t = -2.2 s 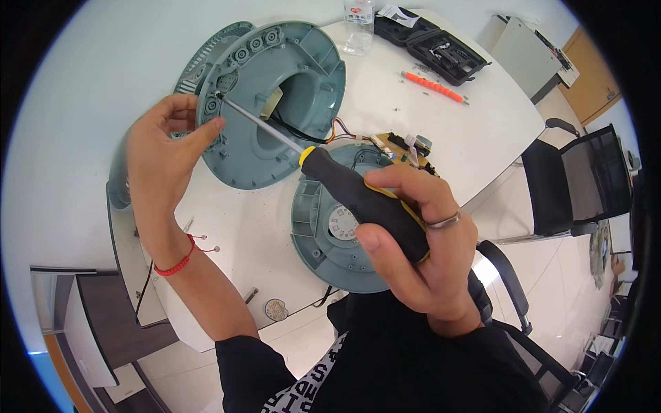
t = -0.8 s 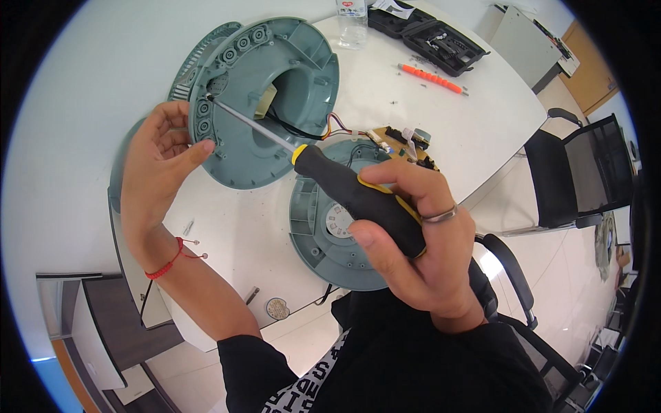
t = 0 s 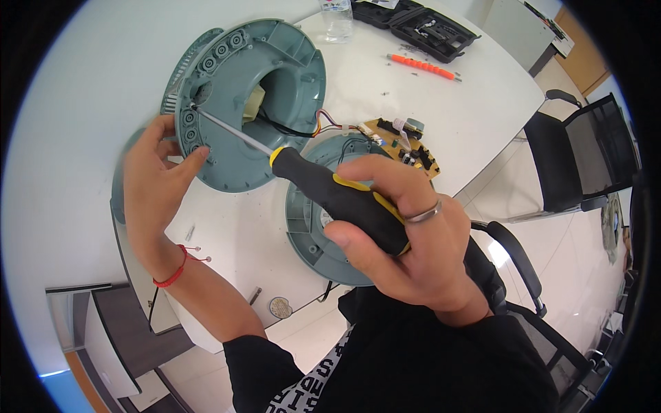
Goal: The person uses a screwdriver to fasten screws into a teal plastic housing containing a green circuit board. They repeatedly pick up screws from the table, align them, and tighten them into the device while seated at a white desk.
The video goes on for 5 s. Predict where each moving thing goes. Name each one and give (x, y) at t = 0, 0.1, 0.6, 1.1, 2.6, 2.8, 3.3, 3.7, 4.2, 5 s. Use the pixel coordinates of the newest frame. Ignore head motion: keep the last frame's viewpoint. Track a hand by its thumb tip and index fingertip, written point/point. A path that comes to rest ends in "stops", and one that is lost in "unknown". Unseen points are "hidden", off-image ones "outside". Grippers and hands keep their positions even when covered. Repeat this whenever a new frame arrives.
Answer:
black and yellow screwdriver: (288, 164) (285, 165) (287, 169) (304, 150) (478, 64) (467, 58) (425, 56) (424, 57) (419, 53) (446, 41)
teal fan housing with central opening: (251, 105) (250, 105) (251, 107) (254, 107) (245, 121) (245, 120) (248, 122) (256, 115) stops
left hand: (203, 146)/(191, 123) (202, 147)/(191, 125) (203, 153)/(190, 134) (201, 147)/(186, 129) (186, 152)/(168, 149) (188, 147)/(169, 148) (189, 148)/(174, 159) (198, 137)/(185, 146) (212, 144)/(184, 139) (220, 160)/(188, 154)
right hand: (333, 231)/(354, 169) (328, 233)/(348, 175) (334, 219)/(353, 181) (402, 158)/(373, 165) (479, 75)/(479, 72) (468, 68)/(466, 64) (433, 67)/(433, 63) (436, 66)/(432, 60) (428, 62)/(430, 57) (448, 54)/(451, 59)

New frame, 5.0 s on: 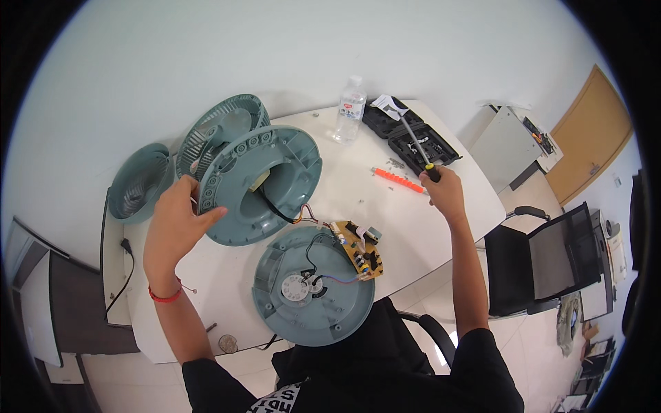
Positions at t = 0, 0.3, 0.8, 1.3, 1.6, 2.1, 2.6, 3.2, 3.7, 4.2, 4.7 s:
black and yellow screwdriver: (427, 162) (446, 180) (458, 196) (463, 222) (468, 238) (467, 257) (436, 306) (434, 338) (400, 345) (390, 349) (391, 348)
small silver screw: hidden hidden hidden hidden hidden hidden (378, 348) (384, 370) (334, 334) (330, 346) (316, 334)
left hand: (220, 211)/(198, 195) (215, 220)/(196, 203) (205, 210)/(197, 194) (208, 207)/(207, 171) (209, 205)/(208, 171) (198, 204)/(192, 165) (365, 351)/(378, 339) (378, 369)/(380, 364) (331, 337)/(331, 333) (328, 347)/(324, 341) (316, 336)/(319, 332)
right hand: (424, 175)/(426, 177) (433, 190)/(432, 195) (441, 207)/(440, 210) (439, 233)/(437, 232) (438, 249)/(435, 247) (432, 273)/(428, 268) (384, 349)/(391, 327) (391, 371)/(399, 355) (406, 357)/(407, 340) (399, 357)/(405, 345) (398, 357)/(405, 343)

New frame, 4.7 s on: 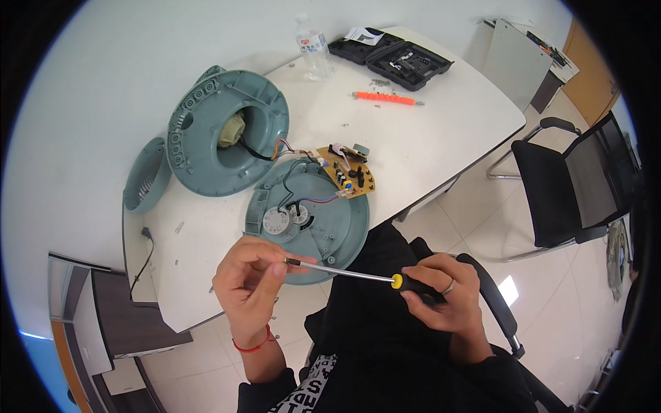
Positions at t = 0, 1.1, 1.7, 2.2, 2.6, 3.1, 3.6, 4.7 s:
black and yellow screwdriver: (393, 280) (324, 241) (275, 160) (266, 163) (267, 163) (265, 148) (249, 151) (240, 142)
small silver screw: (283, 260) (181, 168) (195, 113) (192, 120) (192, 121) (189, 111) (186, 109) (183, 105)
left hand: (280, 261)/(281, 256) (200, 188)/(202, 170) (194, 121)/(183, 97) (202, 114)/(187, 102) (202, 115)/(187, 98) (200, 111)/(174, 88) (197, 111)/(185, 90) (194, 109)/(189, 92)
right hand: (406, 293)/(408, 270) (347, 279)/(366, 258) (295, 193)/(302, 166) (273, 190)/(278, 163) (273, 188)/(276, 164) (280, 188)/(293, 151) (267, 206)/(294, 135) (266, 197)/(314, 92)

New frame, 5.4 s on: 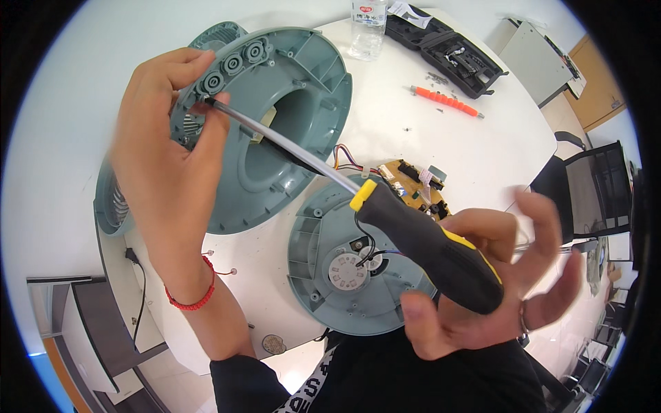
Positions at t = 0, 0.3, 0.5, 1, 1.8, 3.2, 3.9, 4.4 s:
black and yellow screwdriver: (365, 196) (361, 200) (376, 182) (396, 189) (355, 204) (370, 225) (379, 231) (382, 222)
right hand: (404, 320)/(575, 236) (405, 320)/(574, 221) (424, 294)/(557, 195) (388, 314)/(509, 212) (405, 307)/(522, 216) (378, 301)/(427, 240) (379, 297)/(429, 240) (392, 279)/(429, 222)

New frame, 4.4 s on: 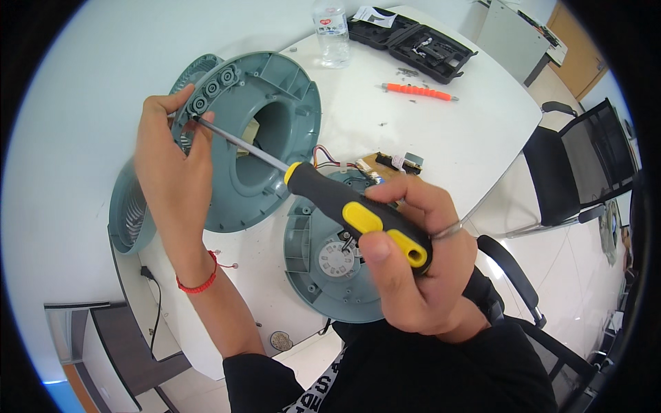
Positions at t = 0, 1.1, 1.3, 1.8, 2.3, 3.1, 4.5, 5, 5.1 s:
black and yellow screwdriver: (301, 179) (477, 130) (460, 119) (472, 120) (445, 112) stops
green and tan circuit board with knob: (390, 170) (390, 170) (390, 170) (388, 180) (382, 185) (294, 194) (310, 191) (346, 209) (339, 207)
left hand: (205, 113)/(191, 102) (314, 180)/(297, 124) (410, 225)/(407, 178) (421, 221)/(433, 202) (401, 228)/(419, 209) (290, 232)/(269, 235) (271, 223)/(266, 212) (330, 206)/(307, 167) (319, 190)/(294, 161)
right hand: (349, 243)/(377, 189) (477, 158)/(485, 142) (465, 150)/(471, 133) (451, 151)/(461, 128) (410, 166)/(393, 152) (266, 171)/(239, 154) (329, 167)/(299, 158) (376, 179)/(348, 178) (370, 171)/(335, 169)

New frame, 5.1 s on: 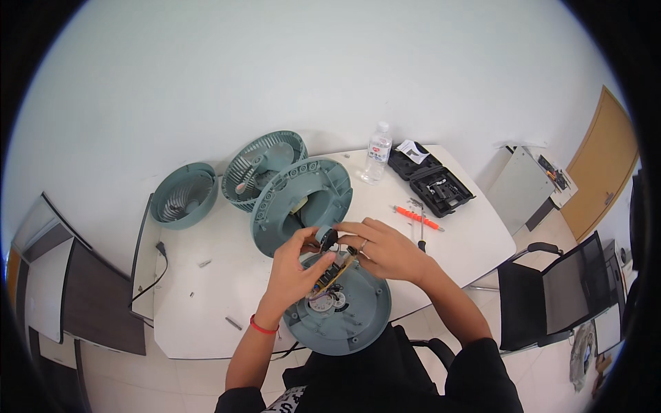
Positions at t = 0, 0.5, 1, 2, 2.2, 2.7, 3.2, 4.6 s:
green and tan circuit board with knob: (334, 273) (328, 254) (314, 248) (309, 243) (304, 244) (304, 246) (301, 261) (314, 247)
left hand: (329, 253)/(322, 231) (308, 223)/(303, 205) (294, 213)/(289, 195) (284, 200)/(274, 172) (284, 205)/(272, 175) (278, 202)/(275, 187) (280, 196)/(277, 182) (296, 200)/(293, 185)
right hand: (362, 256)/(343, 245) (317, 222)/(324, 215) (303, 211)/(300, 208) (298, 200)/(296, 189) (294, 201)/(292, 194) (303, 202)/(301, 198) (313, 245)/(311, 230) (299, 211)/(299, 200)

